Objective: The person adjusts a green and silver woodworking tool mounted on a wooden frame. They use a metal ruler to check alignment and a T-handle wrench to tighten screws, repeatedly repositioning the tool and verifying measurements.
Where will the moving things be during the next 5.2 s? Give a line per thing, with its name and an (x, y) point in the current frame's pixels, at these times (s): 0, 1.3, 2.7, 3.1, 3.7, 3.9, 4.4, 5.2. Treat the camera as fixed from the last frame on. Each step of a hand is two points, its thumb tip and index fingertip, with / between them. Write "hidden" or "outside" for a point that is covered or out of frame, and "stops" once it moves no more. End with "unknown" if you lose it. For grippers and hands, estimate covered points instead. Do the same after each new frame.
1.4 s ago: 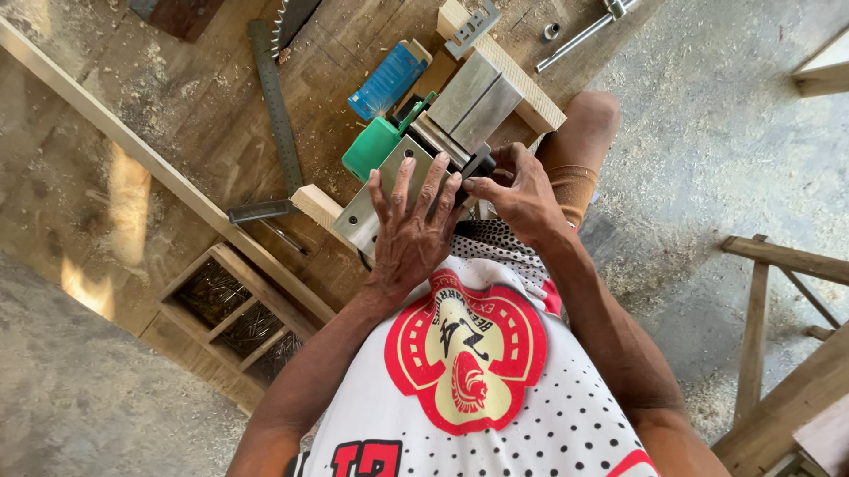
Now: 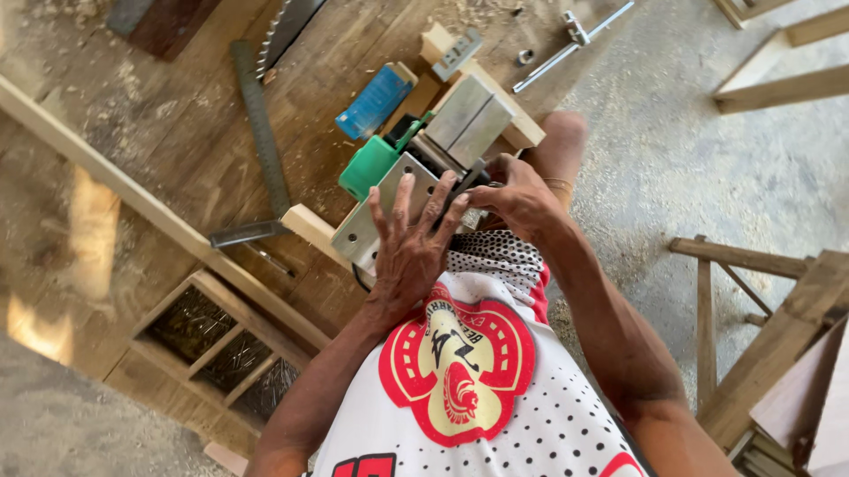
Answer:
green and silver electric planer: (422, 170) (434, 169) (436, 167) (435, 167) (438, 168) (435, 166) (436, 166) (444, 172)
left hand: (446, 225)/(461, 196) (417, 156)/(411, 140) (430, 154)/(411, 136) (435, 153)/(411, 137) (435, 154)/(414, 138) (430, 154)/(421, 141) (434, 149)/(424, 139) (434, 156)/(433, 144)
right hand: (469, 198)/(481, 172) (477, 197)/(487, 180) (480, 190)/(487, 188) (470, 200)/(475, 169) (474, 199)/(476, 176) (468, 203)/(478, 178) (488, 185)/(504, 158) (465, 182)/(474, 176)

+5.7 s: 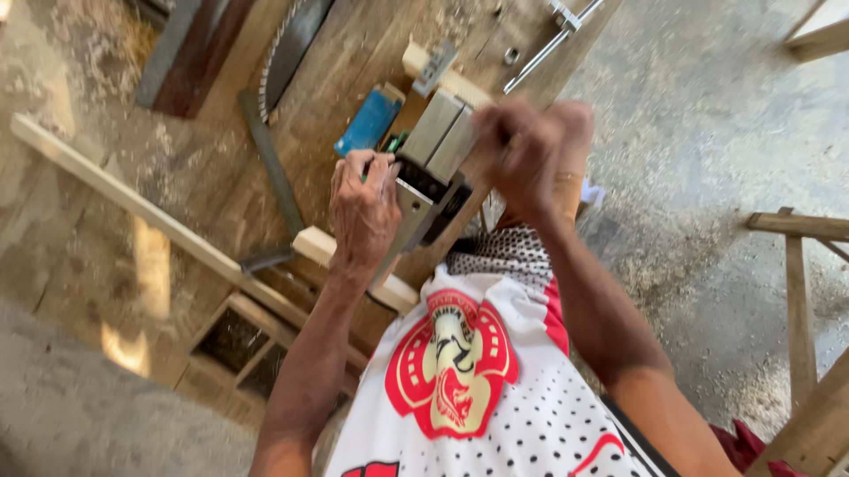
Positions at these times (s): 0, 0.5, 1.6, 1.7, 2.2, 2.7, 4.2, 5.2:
green and silver electric planer: (417, 186) (412, 180) (411, 187) (412, 184) (409, 190) (397, 190) stops
slotted metal planer blade: (435, 69) (429, 63) (490, 186) (479, 188) (454, 172) (408, 166) (404, 177) (402, 173)
left hand: (398, 169)/(391, 163) (403, 162)/(388, 156) (393, 158)/(390, 159) (392, 157)/(389, 158) (389, 160)/(389, 160) (385, 164)/(384, 164) stops
right hand: (485, 121)/(487, 131) (440, 58)/(444, 61) (463, 195)/(476, 177) (462, 200)/(474, 181) (465, 181)/(459, 159) (421, 173)/(415, 158) (432, 189)/(433, 189) (425, 192)/(428, 192)

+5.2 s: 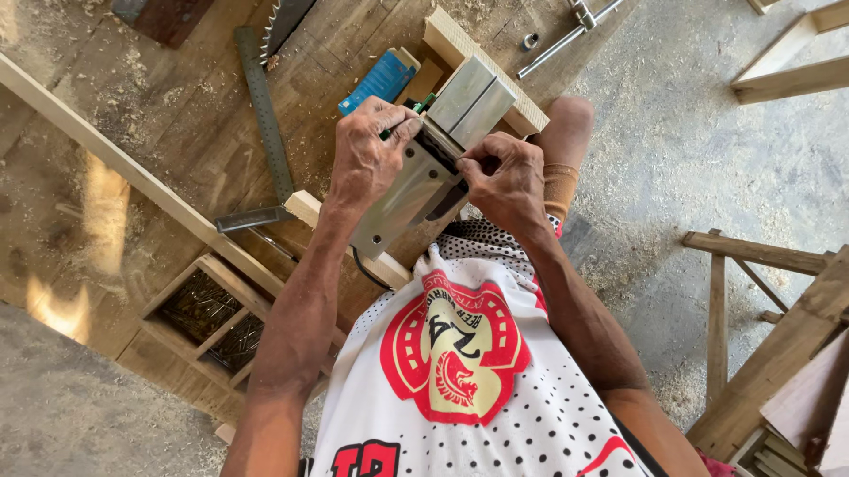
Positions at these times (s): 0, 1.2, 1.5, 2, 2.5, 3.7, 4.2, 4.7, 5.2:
left hand: (417, 121)/(414, 117) (423, 115)/(418, 111) (426, 120)/(417, 121) (425, 121)/(419, 115) (426, 122)/(419, 116) (432, 139)/(411, 117) stops

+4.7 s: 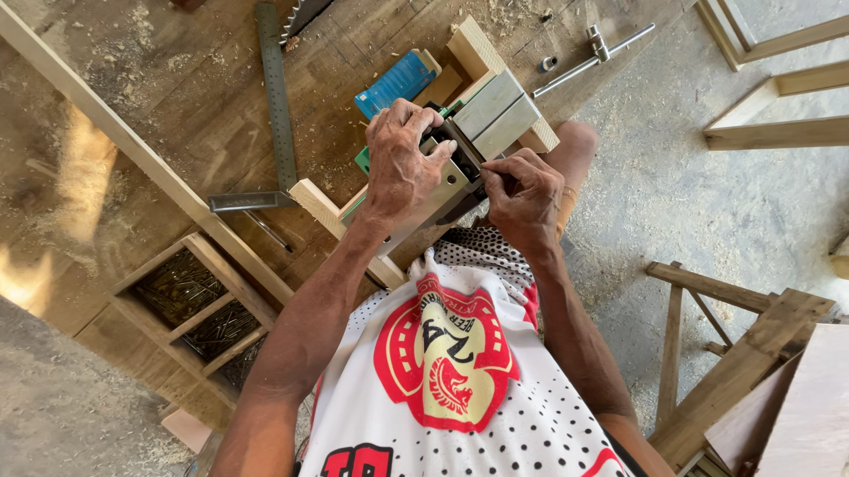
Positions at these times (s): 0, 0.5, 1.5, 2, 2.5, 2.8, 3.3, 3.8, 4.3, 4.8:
green and silver electric planer: (448, 162) (451, 162) (451, 160) (451, 161) (450, 159) (452, 156) (468, 160) stops
slotted metal planer blade: (464, 144) (466, 147) (467, 145) (466, 145) (465, 142) (466, 140) (487, 147) (481, 150) (494, 152) (490, 149)
left hand: (455, 149)/(440, 127) (455, 151)/(441, 127) (456, 149)/(442, 126) (458, 147)/(442, 125) (463, 143)/(447, 123) (464, 140)/(451, 127) (478, 140)/(467, 128) (474, 140)/(463, 125) (484, 135)/(471, 126) (478, 135)/(475, 130)
right hand: (487, 170)/(485, 167) (490, 173)/(486, 168) (490, 172)/(489, 167) (489, 172)/(488, 166) (480, 172)/(478, 165) (478, 169)/(480, 162) (487, 167)/(496, 166) (483, 165)/(493, 167) (492, 164)/(503, 171) (490, 165)/(502, 170)

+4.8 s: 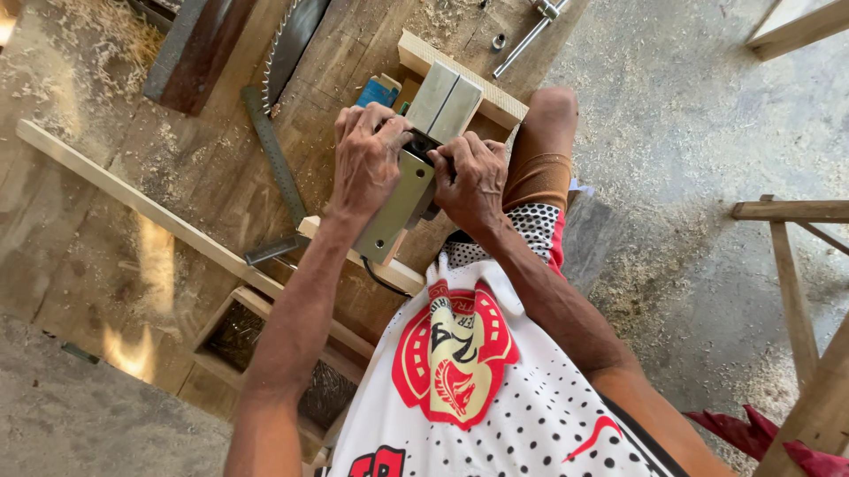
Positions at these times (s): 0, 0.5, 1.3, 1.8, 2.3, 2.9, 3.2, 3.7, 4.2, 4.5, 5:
green and silver electric planer: (415, 159) (414, 159) (409, 161) (412, 159) (408, 160) (409, 158) (410, 164) (410, 154) (411, 158) (399, 153) (388, 155)
small dark screw: (483, 4) (483, 4) (483, 4) hidden hidden hidden hidden hidden (497, 28) (490, 97) (408, 137)
left hand: (410, 132)/(407, 128) (413, 134)/(411, 131) (407, 141)/(397, 140) (404, 137)/(395, 137) (393, 131)/(390, 131) (396, 129)/(388, 131) (392, 129)/(389, 135) (394, 131)/(382, 123) (396, 137)/(387, 132) (384, 130)/(374, 127) (373, 125)/(366, 122)
right hand: (432, 154)/(445, 155) (434, 155)/(445, 158) (433, 154)/(441, 151) (450, 151)/(449, 143) (438, 156)/(444, 151) (437, 159)/(445, 158) (440, 160)/(445, 159) outside (506, 10)/(504, 8) (499, 79)/(496, 72) (420, 138)/(407, 132)

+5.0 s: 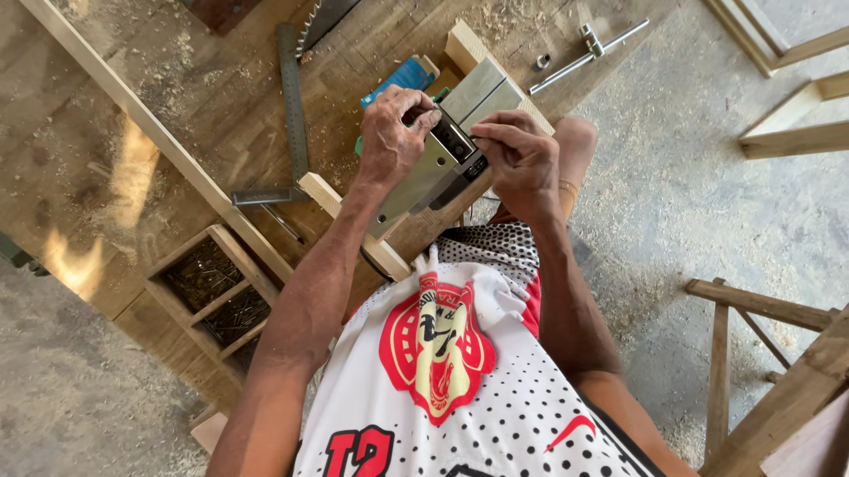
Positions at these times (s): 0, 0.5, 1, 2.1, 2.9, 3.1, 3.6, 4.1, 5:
green and silver electric planer: (442, 148) (441, 155) (462, 161) (453, 146) (463, 148) stops
left hand: (437, 116)/(430, 111) (439, 112)/(430, 108) (463, 115)/(454, 111) (466, 109)/(450, 105) (475, 105)/(459, 98) (474, 102)/(460, 96) (480, 103)/(467, 94) stops
right hand: (484, 141)/(475, 132) (454, 155)/(445, 141) (464, 141)/(450, 126) (457, 132)/(465, 120) (468, 131)/(477, 112) (466, 133)/(477, 116) (470, 126)/(474, 111) (466, 128)/(484, 116) (476, 129)/(474, 114)

